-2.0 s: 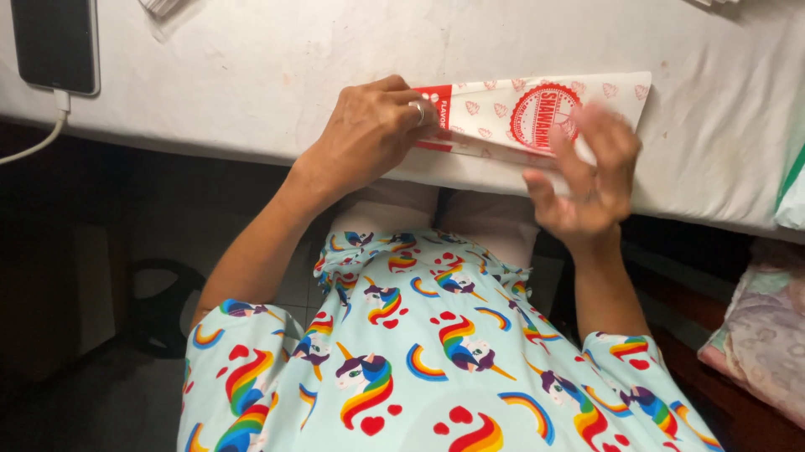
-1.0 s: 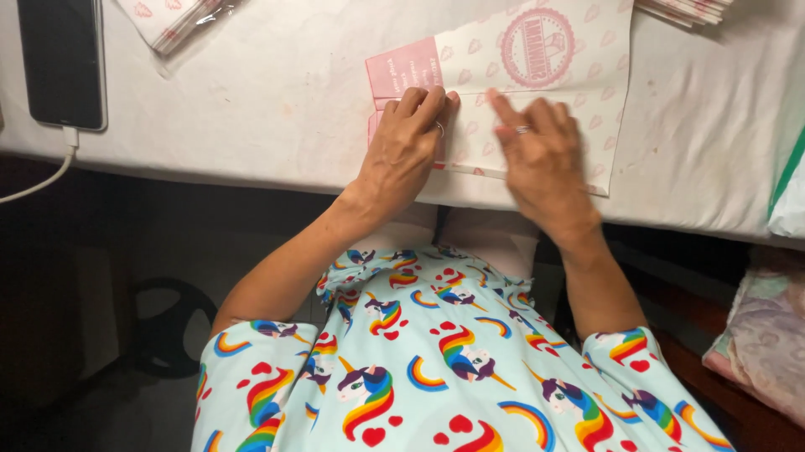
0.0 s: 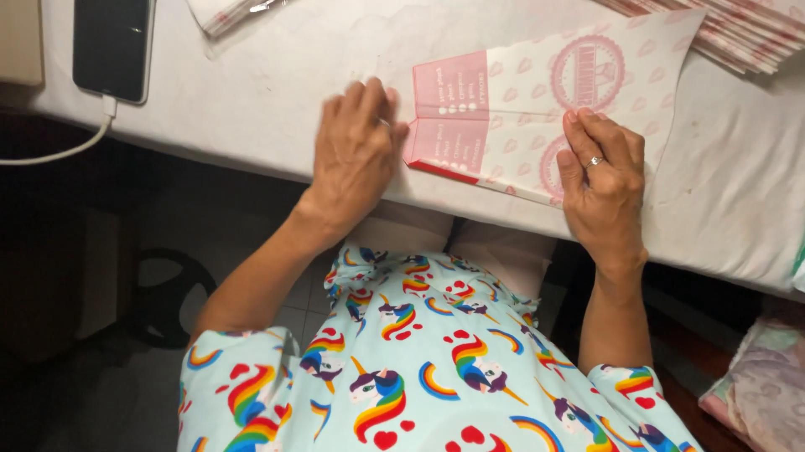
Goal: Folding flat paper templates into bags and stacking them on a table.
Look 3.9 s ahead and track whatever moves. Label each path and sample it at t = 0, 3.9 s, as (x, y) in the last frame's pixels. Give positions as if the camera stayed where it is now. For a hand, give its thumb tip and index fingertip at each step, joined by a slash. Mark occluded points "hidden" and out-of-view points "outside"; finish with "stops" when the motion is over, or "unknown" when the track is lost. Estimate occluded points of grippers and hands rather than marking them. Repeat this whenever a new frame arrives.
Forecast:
left hand: (409, 122)/(392, 106) (498, 100)/(497, 77)
right hand: (560, 147)/(568, 112) (497, 176)/(516, 139)

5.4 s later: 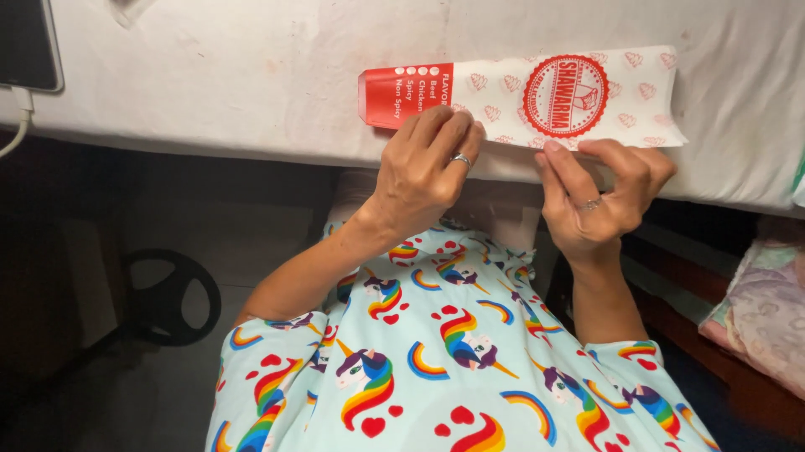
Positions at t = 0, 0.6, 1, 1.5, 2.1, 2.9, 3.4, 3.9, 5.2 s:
red and white shawarma paper bag template: (522, 99) (517, 97) (516, 97) (513, 98) (504, 78) (506, 55) (544, 41) (553, 46) (537, 66)
red and white shawarma paper bag template: hidden hidden hidden hidden hidden hidden (301, 66) (277, 8) (277, 8)
left hand: (465, 124)/(472, 128) (462, 127)/(464, 126) (466, 135)/(475, 128) (469, 130)/(474, 124) (411, 36)/(409, 16) (379, 66)/(384, 25) (202, 38)/(184, 41) (435, 33)/(443, 36) (397, 70)/(402, 27)
right hand: (547, 145)/(549, 148) (538, 136)/(527, 139) (531, 141)/(533, 137) (530, 141)/(534, 142) (517, 142)/(525, 121) (513, 140)/(525, 120) (541, 134)/(557, 105) (536, 121)/(548, 121) (529, 136)/(547, 113)

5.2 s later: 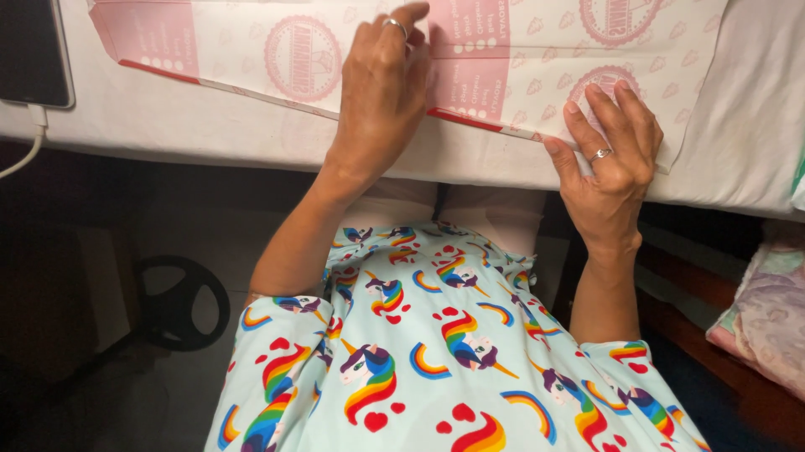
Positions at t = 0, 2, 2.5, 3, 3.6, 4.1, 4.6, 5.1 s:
red and white shawarma paper bag template: (560, 60) (603, 66) (601, 72) (613, 84) (609, 108) (602, 110) (595, 111) (595, 111)
left hand: (416, 59)/(424, 14) (519, 35)/(499, 40) unknown
right hand: (546, 133)/(566, 110) (535, 161)/(546, 136) (527, 167)/(543, 138) (504, 149)/(546, 82) (570, 148)/(564, 138) (581, 159)/(570, 160) (608, 151)/(606, 160) (613, 153)/(611, 162)

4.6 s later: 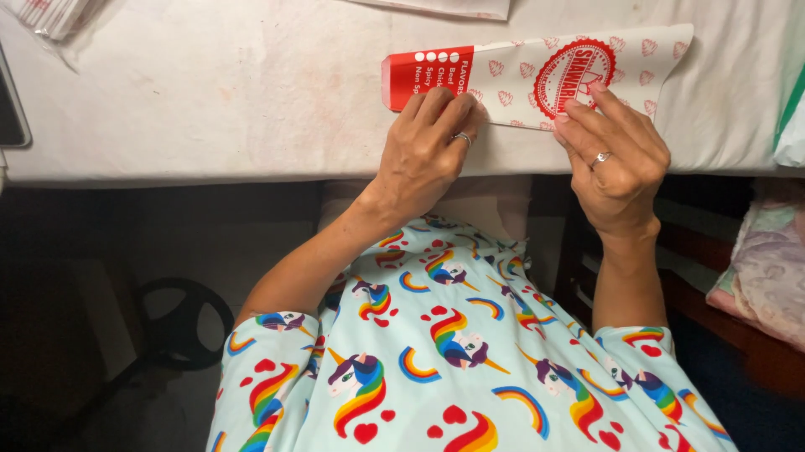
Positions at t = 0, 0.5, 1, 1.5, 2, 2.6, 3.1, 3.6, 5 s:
red and white shawarma paper bag template: (538, 80) (538, 81) (539, 82) (537, 81) (536, 97) (546, 96) (551, 95) (549, 91) (533, 98)
left hand: (462, 103)/(462, 126) (463, 104)/(459, 135) (454, 108)/(441, 127) (454, 115)/(479, 108) (474, 136)/(493, 115) (480, 94)/(494, 65) (461, 88)/(447, 53) (479, 92)/(485, 61) (443, 100)/(441, 58)
right hand: (561, 115)/(560, 126) (565, 118)/(566, 127) (566, 119)/(566, 126) (550, 154)/(546, 118) (506, 113)/(529, 91) (509, 103)/(512, 63) (520, 105)/(524, 59) (517, 100)/(521, 57) (644, 88)/(671, 36)

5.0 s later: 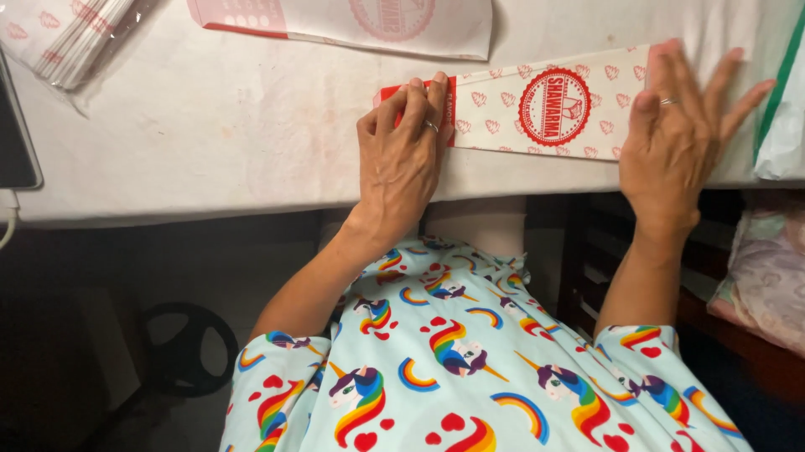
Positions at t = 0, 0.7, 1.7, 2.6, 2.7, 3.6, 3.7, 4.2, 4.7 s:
red and white shawarma paper bag template: (528, 110) (521, 105) (538, 95) (627, 9) stops
red and white shawarma paper bag template: (352, 20) (352, 20) (352, 20) (393, 51) (389, 56) (360, 64) (355, 65) (369, 67) (377, 68)
left hand: (440, 116)/(437, 75) (387, 116)/(379, 68) (502, 142)/(488, 110) (381, 114)/(370, 115) (380, 117)/(363, 118) (262, 114)/(247, 100) (258, 114)/(257, 103) (292, 105)/(267, 107) (361, 158)/(350, 123)
right hand: (637, 95)/(659, 46) (579, 198)/(615, 140) (621, 124)/(614, 93) (500, 108)/(491, 93) (453, 137)/(441, 123) (385, 181)/(385, 136) (383, 180)/(383, 137) (353, 183)/(346, 143) (407, 181)/(408, 138)

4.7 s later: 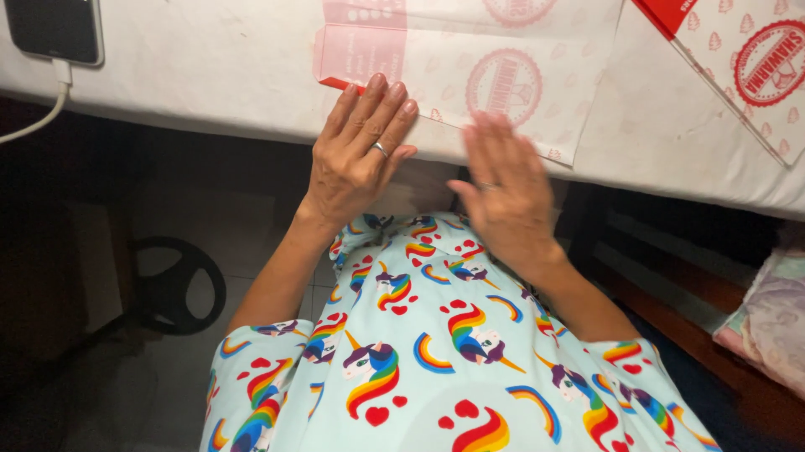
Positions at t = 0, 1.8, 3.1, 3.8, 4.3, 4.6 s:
red and white shawarma paper bag template: (468, 50) (477, 58) (469, 77) stops
left hand: (415, 144)/(414, 105) (443, 3)/(424, 24) (415, 100)/(410, 120) (371, 86)/(373, 92) (378, 93)/(385, 95) (384, 97)/(371, 110)
right hand: (453, 180)/(467, 135) (449, 169)/(458, 134) (506, 138)/(503, 140) (513, 136)/(510, 141) (497, 152)/(496, 138) (496, 148)/(495, 137)

